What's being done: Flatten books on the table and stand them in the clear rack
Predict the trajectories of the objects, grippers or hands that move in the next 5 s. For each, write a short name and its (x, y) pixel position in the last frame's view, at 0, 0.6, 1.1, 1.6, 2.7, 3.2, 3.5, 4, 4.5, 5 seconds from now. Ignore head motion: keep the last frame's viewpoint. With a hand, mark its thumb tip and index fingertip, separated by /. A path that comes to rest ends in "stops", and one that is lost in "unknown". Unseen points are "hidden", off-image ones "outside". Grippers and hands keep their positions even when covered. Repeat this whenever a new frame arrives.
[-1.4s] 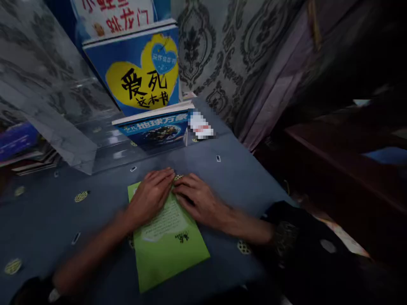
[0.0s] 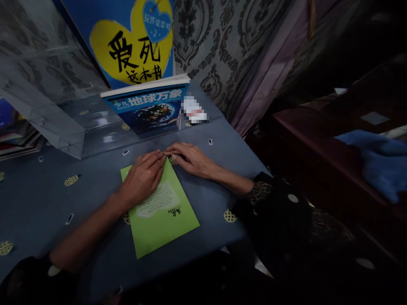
left hand: (164, 167)/(170, 159) (169, 180)/(182, 171) (174, 196)/(188, 189) (182, 217)/(201, 210) (185, 226)/(200, 215) (177, 198)/(191, 189) (177, 197)/(189, 189) (169, 205)/(183, 193) (141, 220)/(158, 206) (130, 230)/(143, 217)
right hand: (172, 156)/(165, 155) (172, 159)/(163, 155) (172, 159)/(163, 156) (172, 159)/(164, 156) (171, 162)/(162, 157) (172, 162)/(163, 157) (172, 162)/(162, 158) (170, 176)/(162, 159) (171, 179)/(162, 161) (141, 225)/(122, 211)

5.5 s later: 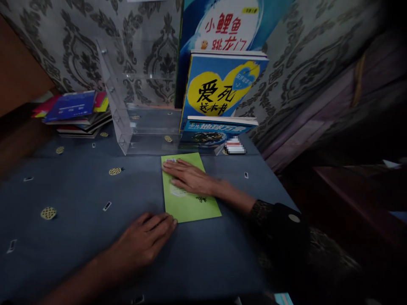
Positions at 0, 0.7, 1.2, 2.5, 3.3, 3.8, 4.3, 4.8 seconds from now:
green paperback with a girl on the cover: (188, 185) (198, 228) (219, 288) (191, 206) stops
left hand: (159, 239)/(177, 225) (166, 300)/(191, 253) (173, 303)/(199, 297) (160, 189)/(162, 176) (167, 184)/(170, 172) (176, 184)/(181, 173) (190, 182)/(195, 173) (198, 176)/(205, 169)
right hand: (170, 181)/(160, 170) (172, 215)/(163, 192) (200, 254)/(180, 226) (205, 197)/(197, 189) (205, 198)/(197, 189) (204, 198)/(196, 189) (204, 200)/(197, 190) (206, 205)/(198, 195)

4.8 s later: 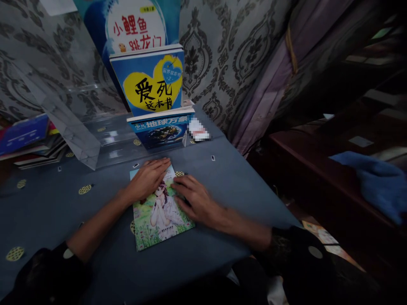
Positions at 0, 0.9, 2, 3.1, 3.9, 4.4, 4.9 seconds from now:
left hand: (166, 172)/(174, 163) (162, 171)/(173, 164) (168, 188)/(181, 180) (175, 218)/(191, 208) (170, 253)/(191, 231) (138, 281)/(159, 247) (127, 284)/(146, 255)
right hand: (175, 196)/(167, 189) (172, 183)/(164, 173) (179, 203)/(168, 190) (194, 240)/(179, 220) (205, 256)/(185, 243) (201, 254)/(184, 245) (153, 287)/(133, 254)

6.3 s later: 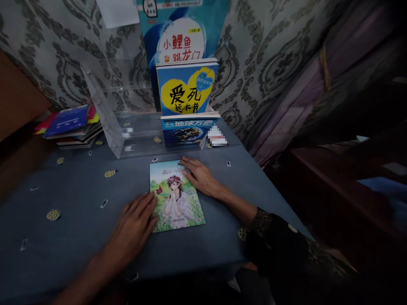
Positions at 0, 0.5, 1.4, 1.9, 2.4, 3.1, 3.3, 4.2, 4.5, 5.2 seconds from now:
green paperback with a girl on the cover: (175, 194) (175, 194) (174, 194) (163, 186) (183, 173) (167, 198) stops
left hand: (154, 216)/(158, 199) (153, 176)/(151, 166) (157, 156)/(157, 163) (143, 144)/(148, 153) (136, 155)/(154, 166) (145, 225)/(152, 190) (145, 198)/(149, 178) (176, 175)/(181, 165) (177, 175)/(182, 168) (181, 199)/(192, 192)
right hand: (182, 172)/(177, 162) (183, 176)/(180, 164) (179, 173)/(179, 159) (184, 185)/(170, 166) (194, 186)/(178, 175) (184, 200)/(170, 198) (187, 196)/(171, 198) (188, 200)/(173, 198) (189, 195)/(174, 195) (198, 179)/(186, 181)

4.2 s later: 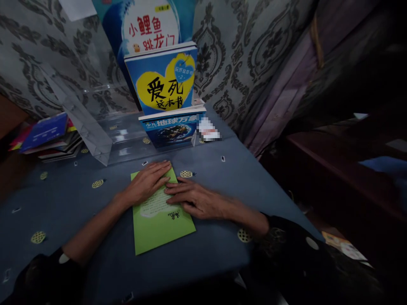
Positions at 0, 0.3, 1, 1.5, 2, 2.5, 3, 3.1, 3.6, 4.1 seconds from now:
green paperback with a girl on the cover: (160, 206) (160, 206) (160, 206) (160, 206) (160, 206) (158, 236) (161, 245) (161, 244) (161, 242) (161, 240)
left hand: (167, 179)/(172, 166) (168, 178)/(174, 169) (174, 205)/(185, 195) (183, 248)/(199, 229) (165, 227)/(173, 202) (149, 232)/(150, 209) (153, 263)/(153, 227) (152, 276)/(155, 232) (137, 251)/(158, 243) (137, 251)/(160, 245)
right hand: (181, 204)/(166, 204) (182, 199)/(167, 201) (190, 180)/(178, 184) (182, 188)/(170, 188) (160, 182)/(155, 167) (158, 205)/(153, 185) outside/(175, 239) outside/(177, 245) (196, 293)/(174, 248) (188, 295)/(173, 247)

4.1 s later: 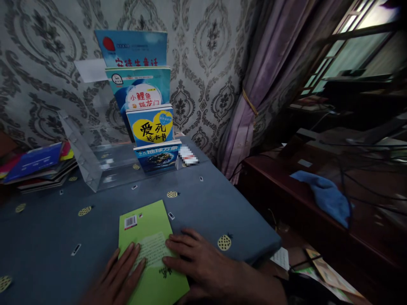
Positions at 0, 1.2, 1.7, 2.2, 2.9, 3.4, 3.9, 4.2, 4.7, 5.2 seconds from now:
green paperback with a girl on the cover: (150, 254) (136, 183) (146, 187) (149, 188) (154, 174) (156, 142) (153, 148) (155, 148) (160, 155) (159, 153)
left hand: (124, 278)/(148, 263) (98, 169)/(118, 160) (121, 180)/(131, 183) (126, 184)/(134, 191) (131, 168)/(141, 170) (141, 141)/(143, 139) (138, 142)/(140, 142) (141, 143)/(141, 142) (148, 151)/(138, 144) (144, 152)/(139, 146)
right hand: outside/(161, 263) (161, 181)/(152, 177) (169, 189)/(160, 179) (170, 191)/(165, 172) (173, 181)/(168, 163) (178, 145)/(170, 139) (174, 148)/(168, 146) (175, 149)/(169, 148) stops

